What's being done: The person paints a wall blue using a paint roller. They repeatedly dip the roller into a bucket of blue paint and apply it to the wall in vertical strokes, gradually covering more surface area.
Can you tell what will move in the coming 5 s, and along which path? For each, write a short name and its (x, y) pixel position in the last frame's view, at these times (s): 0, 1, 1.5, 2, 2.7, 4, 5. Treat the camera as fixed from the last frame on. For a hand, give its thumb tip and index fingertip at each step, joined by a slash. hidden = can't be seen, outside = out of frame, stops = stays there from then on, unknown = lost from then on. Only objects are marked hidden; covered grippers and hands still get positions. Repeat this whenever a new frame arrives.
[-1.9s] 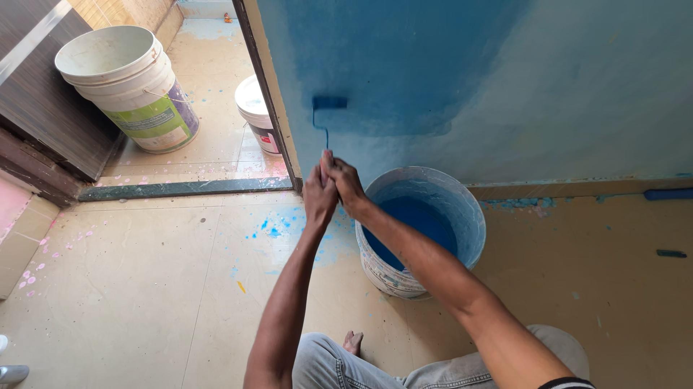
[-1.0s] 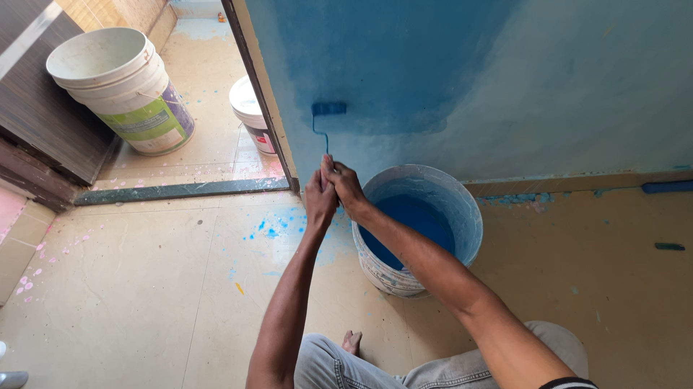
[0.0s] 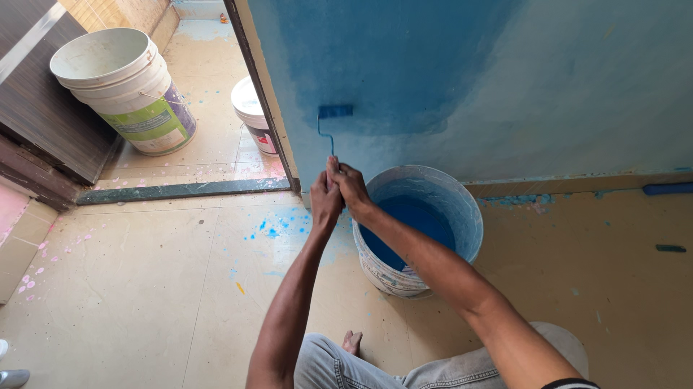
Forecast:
small paint roller with red handle: (331, 138) (309, 102) (311, 143) (310, 190) (309, 272) (379, 254) hidden
white bucket of blue paint: (417, 229) (417, 229) (417, 229) (417, 229) (411, 231) (443, 231) (451, 236)
left hand: (336, 172)/(340, 181) (317, 141)/(324, 153) (317, 175)/(321, 182) (315, 225)/(317, 219) (323, 316)/(322, 300) (383, 294)/(379, 290) (426, 250)/(421, 247)
right hand: (331, 163)/(328, 178) (312, 128)/(313, 152) (307, 163)/(306, 181) (481, 198)/(490, 207) (455, 221)/(451, 222) (489, 216)/(483, 216) (531, 259)/(539, 250)

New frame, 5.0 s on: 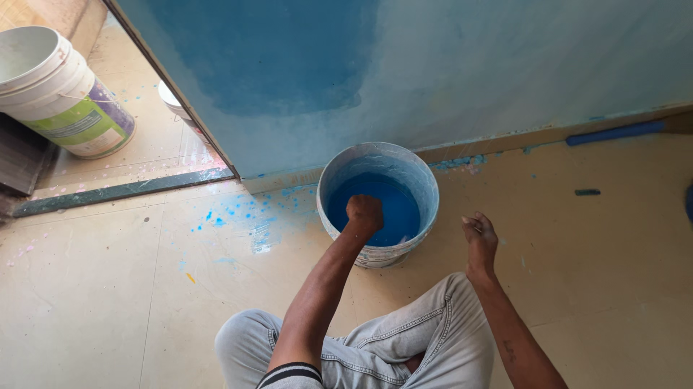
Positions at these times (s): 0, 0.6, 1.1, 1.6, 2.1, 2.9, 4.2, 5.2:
small paint roller with red handle: hidden (378, 193) (382, 204) (383, 204) (388, 209) (388, 209) (389, 207) (347, 128)
left hand: (373, 221)/(369, 219) (364, 211)/(360, 216) (360, 228)/(361, 218) (361, 230)/(359, 224) (366, 233)/(364, 227) (368, 234)/(362, 230) (369, 237)/(365, 226) (353, 167)/(348, 161)
right hand: (465, 217)/(474, 208) (415, 226)/(418, 207) (415, 230)/(417, 214) (414, 236)/(414, 220) (414, 242)/(414, 226) (403, 245)/(401, 230) (401, 247)/(400, 232) (352, 162)/(345, 159)

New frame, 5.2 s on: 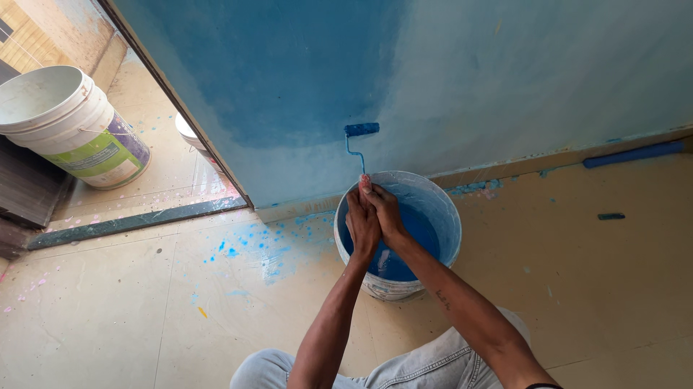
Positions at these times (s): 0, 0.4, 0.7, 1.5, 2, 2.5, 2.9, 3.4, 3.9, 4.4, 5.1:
small paint roller with red handle: (361, 156) (362, 155) (360, 170) (363, 164) (327, 168) (262, 182) (318, 169) (352, 159) (255, 174) (360, 151) (246, 171)
left hand: (368, 195)/(362, 189) (371, 192)/(363, 182) (363, 205)/(351, 196) (354, 180)/(341, 183) (315, 186)/(304, 186) (254, 205)/(243, 197) (308, 193)/(299, 191) (340, 181)/(331, 174) (253, 198)/(239, 194) (348, 172)/(339, 168) (244, 192)/(232, 196)
right hand: (366, 189)/(359, 187) (369, 187)/(360, 186) (358, 198)/(349, 200) (354, 176)/(341, 173) (315, 178)/(305, 178) (254, 196)/(241, 203) (308, 182)/(297, 183) (341, 172)/(330, 172) (247, 189)/(235, 199) (350, 165)/(337, 164) (238, 186)/(225, 192)

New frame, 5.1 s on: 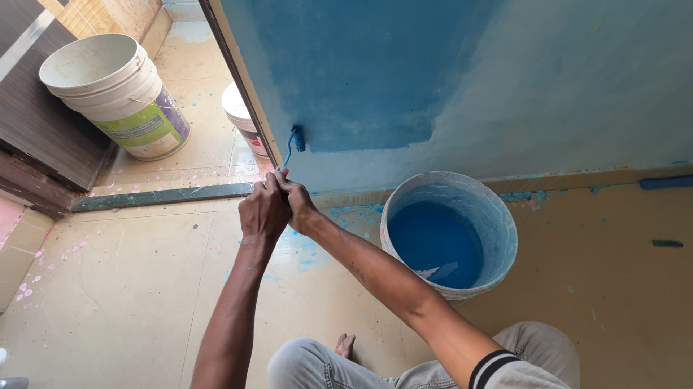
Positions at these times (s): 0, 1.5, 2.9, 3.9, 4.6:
small paint roller with red handle: (289, 157) (410, 141) (412, 161) (412, 160) (412, 166)
left hand: (286, 178)/(273, 180) (406, 171)/(401, 163) (424, 187)/(414, 184) (421, 189)/(415, 187) (418, 187)/(420, 195)
right hand: (279, 171)/(266, 175) (396, 160)/(391, 171) (407, 183)/(414, 198) (406, 181)/(412, 196) (406, 186)/(412, 202)

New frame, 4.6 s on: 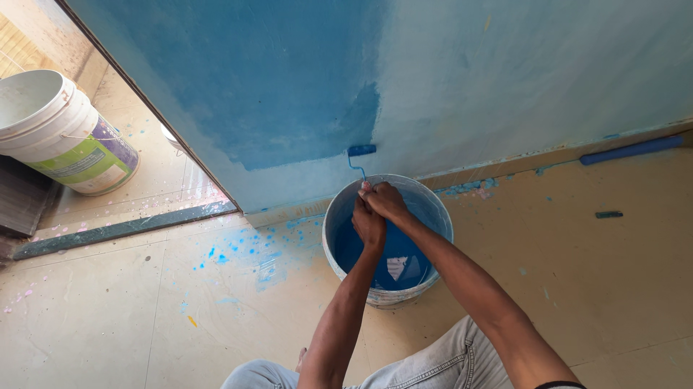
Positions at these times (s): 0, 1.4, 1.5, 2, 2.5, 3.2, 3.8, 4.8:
small paint roller with red handle: (362, 170) (352, 171) (351, 170) (347, 173) (346, 149) (350, 121) (353, 131) (362, 136)
left hand: (369, 190)/(374, 197) (358, 187)/(364, 195) (356, 189)/(363, 195) (351, 190)/(357, 200) (351, 181)/(354, 181) (359, 163)/(353, 154) (364, 162)/(359, 156) (380, 166)/(373, 159)
right hand: (358, 190)/(368, 205) (349, 185)/(359, 198) (347, 184)/(356, 198) (344, 187)/(351, 201) (344, 174)/(351, 187) (350, 153)/(357, 165) (353, 157)/(359, 169) (365, 161)/(377, 171)

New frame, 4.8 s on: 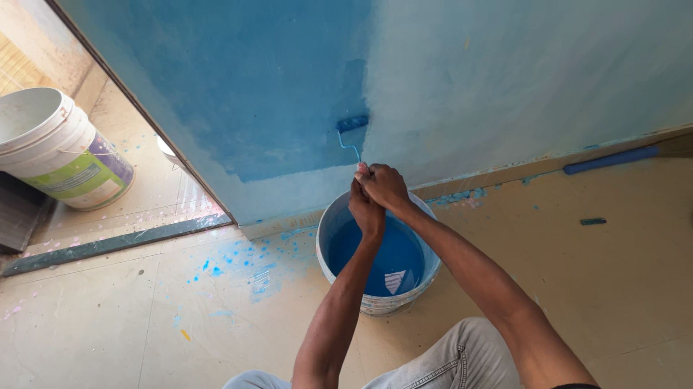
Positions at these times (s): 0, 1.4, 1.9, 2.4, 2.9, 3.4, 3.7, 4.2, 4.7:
small paint roller with red handle: (354, 149) (362, 91) (354, 139) (356, 119) (359, 65) (353, 118) (354, 71) (358, 20) (364, 161)
left hand: (372, 177)/(365, 171) (369, 136)/(361, 127) (366, 171)/(358, 164) (370, 155)/(358, 141) (373, 113)/(362, 97) (366, 154)/(359, 145) (370, 116)/(359, 103) (372, 78)/(358, 63) (374, 186)/(371, 180)
right hand: (357, 173)/(369, 182) (359, 124)/(365, 143) (354, 165)/(357, 176) (356, 148)/(365, 165) (358, 101)/(367, 118) (353, 147)/(363, 161) (354, 105)/(363, 122) (355, 62)/(369, 79) (363, 181)/(373, 191)

